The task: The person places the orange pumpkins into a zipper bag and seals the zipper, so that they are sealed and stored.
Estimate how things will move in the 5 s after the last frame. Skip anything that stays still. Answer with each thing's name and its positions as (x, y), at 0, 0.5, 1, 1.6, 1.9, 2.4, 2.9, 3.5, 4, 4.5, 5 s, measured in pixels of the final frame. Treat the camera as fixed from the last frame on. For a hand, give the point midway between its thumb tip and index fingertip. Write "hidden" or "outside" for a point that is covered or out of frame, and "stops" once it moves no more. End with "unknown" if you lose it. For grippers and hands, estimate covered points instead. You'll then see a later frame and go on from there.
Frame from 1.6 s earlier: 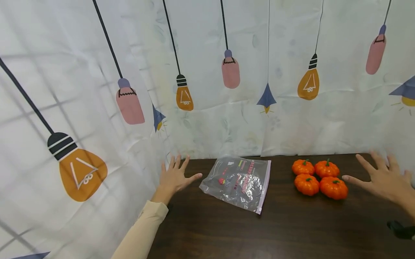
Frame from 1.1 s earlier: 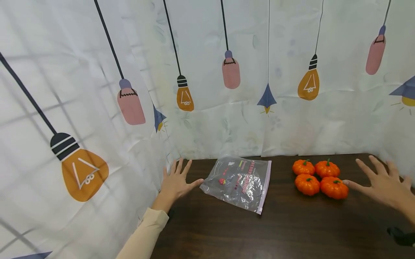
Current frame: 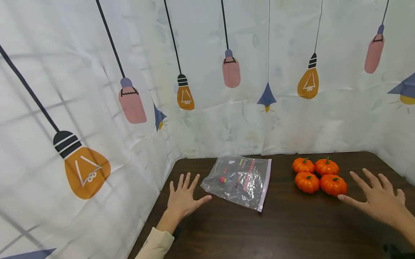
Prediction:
small orange pumpkin: (307, 183) (307, 183) (307, 183) (307, 183) (307, 183) (303, 179) (299, 180) (296, 183) stops
left hand: (197, 187) (212, 193) (233, 186) (249, 188) (254, 192) (258, 202) (256, 206) (253, 207) (250, 206) stops
right hand: (346, 183) (336, 188) (319, 178) (303, 172) (299, 173) (298, 177) (295, 181) (291, 183) stops

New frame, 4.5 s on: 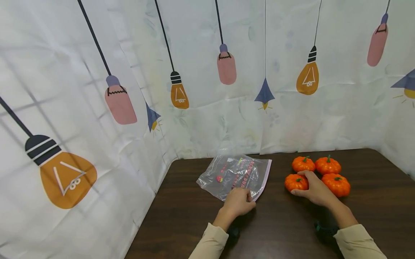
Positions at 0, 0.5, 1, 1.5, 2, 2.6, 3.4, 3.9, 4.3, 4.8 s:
clear plastic zipper bag: (236, 176) (236, 176) (237, 177) (241, 177) (243, 177) (242, 173) (244, 171) (245, 171) (246, 171) (251, 172)
small orange pumpkin: (296, 183) (297, 183) (296, 184) (294, 186) (293, 184) (292, 182) (289, 180) (282, 181) (279, 183) (277, 187)
left hand: (245, 205) (247, 208) (246, 209) (246, 212) (245, 210) (246, 200) (247, 199) (249, 198) (252, 197) (252, 194)
right hand: (291, 183) (290, 184) (291, 185) (288, 186) (287, 185) (286, 182) (284, 179) (278, 181) (274, 183) (272, 186)

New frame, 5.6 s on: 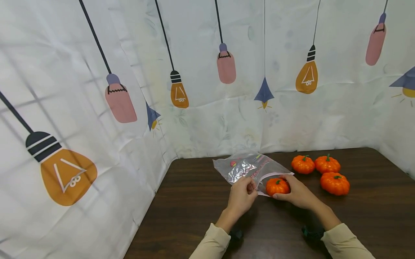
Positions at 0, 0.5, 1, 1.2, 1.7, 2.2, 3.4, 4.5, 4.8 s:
small orange pumpkin: (278, 188) (278, 186) (275, 183) (275, 182) (272, 180) (268, 177) stops
right hand: (272, 188) (273, 186) (276, 186) (277, 187) (277, 189) (271, 189) (307, 168) (333, 171) (334, 176)

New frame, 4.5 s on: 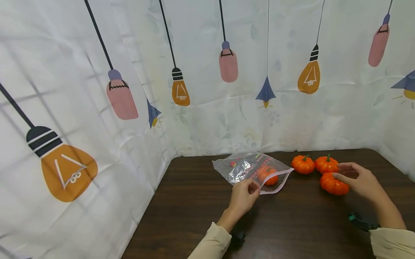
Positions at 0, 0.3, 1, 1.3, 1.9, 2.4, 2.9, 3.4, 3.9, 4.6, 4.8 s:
small orange pumpkin: (335, 184) (335, 184) (334, 184) (334, 183) (334, 182) (332, 178) (330, 175) (323, 174) (315, 174) (298, 181) (295, 182)
right hand: (333, 171) (334, 176) (337, 182) (337, 183) (337, 183) (335, 177) (331, 175) (324, 173) (316, 172) (298, 179) (294, 181)

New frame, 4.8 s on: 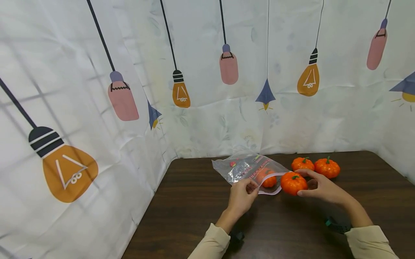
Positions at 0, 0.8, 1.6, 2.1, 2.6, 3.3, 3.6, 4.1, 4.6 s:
small orange pumpkin: (294, 183) (281, 189) (274, 189) (273, 187) (271, 187) (268, 189) (266, 188) (264, 186) (256, 181)
right hand: (294, 182) (279, 188) (274, 189) (272, 187) (270, 187) (266, 189) (265, 189) (266, 192) (261, 192)

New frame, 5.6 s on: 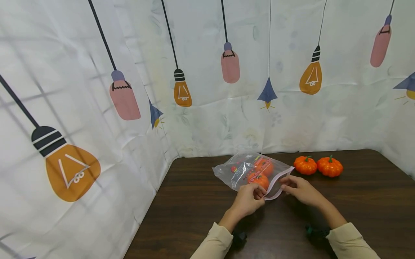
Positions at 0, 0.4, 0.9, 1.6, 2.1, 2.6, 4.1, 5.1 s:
left hand: (259, 200) (258, 198) (257, 197) (256, 194) (255, 193) stops
right hand: (276, 186) (285, 181) (292, 179) (309, 173) (325, 168) (337, 170) (332, 166) (338, 168)

